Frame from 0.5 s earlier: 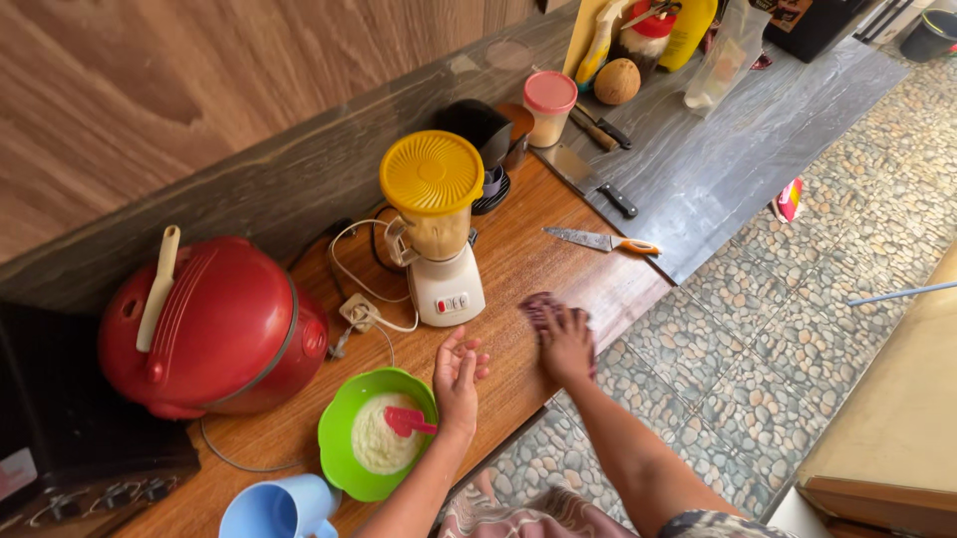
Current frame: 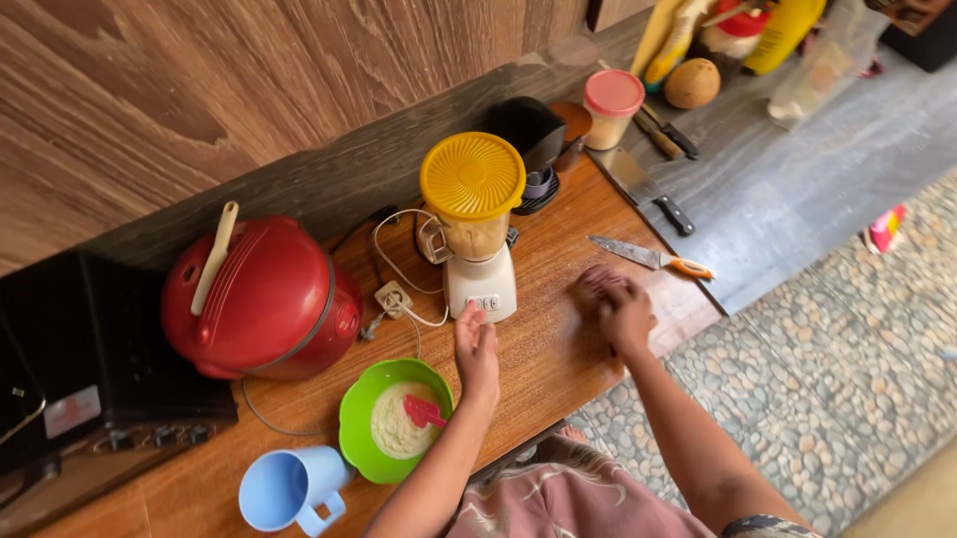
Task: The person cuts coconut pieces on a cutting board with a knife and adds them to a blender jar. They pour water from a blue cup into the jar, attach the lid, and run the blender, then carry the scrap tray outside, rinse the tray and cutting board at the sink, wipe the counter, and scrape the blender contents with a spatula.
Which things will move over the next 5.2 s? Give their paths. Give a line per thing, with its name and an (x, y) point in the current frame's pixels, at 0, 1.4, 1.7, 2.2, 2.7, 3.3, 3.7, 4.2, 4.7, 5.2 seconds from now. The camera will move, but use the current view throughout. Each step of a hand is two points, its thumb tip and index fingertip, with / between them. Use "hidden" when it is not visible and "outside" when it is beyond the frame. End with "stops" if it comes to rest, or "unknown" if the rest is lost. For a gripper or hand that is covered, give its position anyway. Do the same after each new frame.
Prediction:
maroon checked cloth: (604, 290) (612, 361) stops
pink spatula: (426, 414) (406, 420) (418, 434) (471, 326) (590, 243) (479, 165) (482, 184) (476, 195) (471, 204) (465, 209)
yellow blender lid: (473, 175) (473, 175) (473, 175) (473, 175) (471, 189) (439, 146) (434, 148) (426, 150) stops
left hand: (489, 325)/(477, 306) (353, 458)/(334, 451) (367, 491)/(325, 496) (373, 356)/(358, 339) (502, 234)/(497, 211) (433, 178)/(421, 166) (427, 183)/(416, 169) (423, 182)/(413, 169) stops
right hand: (603, 305)/(607, 285) (447, 463)/(433, 456) (460, 436)/(452, 432) (533, 345)/(531, 346) (659, 280)/(656, 276) (533, 151)/(525, 146) (508, 149)/(507, 156) (498, 177)/(487, 183) (496, 187)/(479, 191) (493, 196)/(473, 205)

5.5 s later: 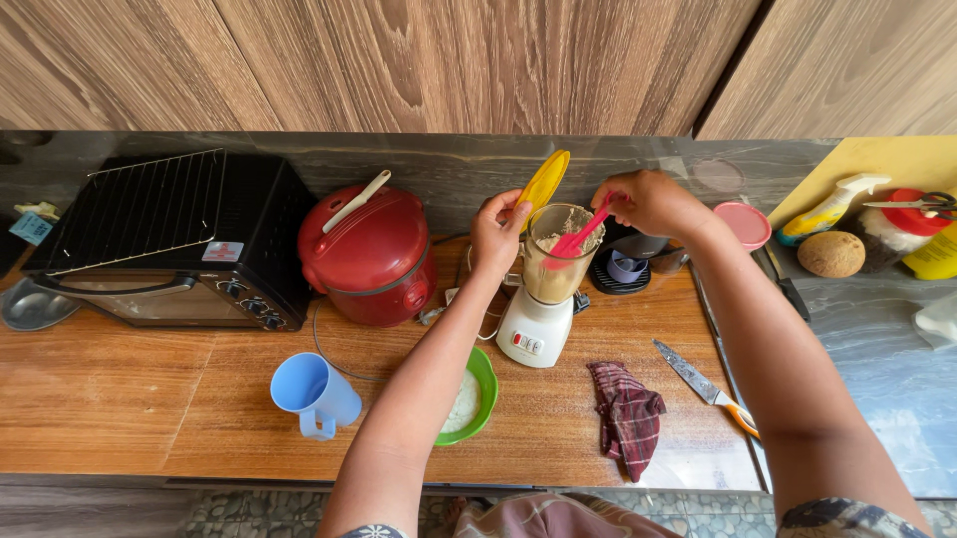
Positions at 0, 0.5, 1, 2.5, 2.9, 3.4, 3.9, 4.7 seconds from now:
pink spatula: (579, 236) (567, 225) (568, 228) (583, 243) (569, 259) (561, 245) (566, 254) (575, 232)
yellow blender lid: (543, 184) (541, 184) (541, 183) (573, 198) (575, 196) (570, 191) stops
left hand: (529, 204)/(525, 194) (527, 203)/(523, 193) (529, 202)/(524, 192) (555, 219)/(552, 203) (554, 215)/(560, 193) (551, 210)/(551, 192) stops
right hand: (611, 209)/(600, 206) (601, 207)/(593, 203) (592, 207)/(584, 203) (612, 218)/(602, 225) (582, 239)/(578, 241) (575, 229)/(569, 227) (581, 233)/(575, 232) (610, 208)/(602, 209)

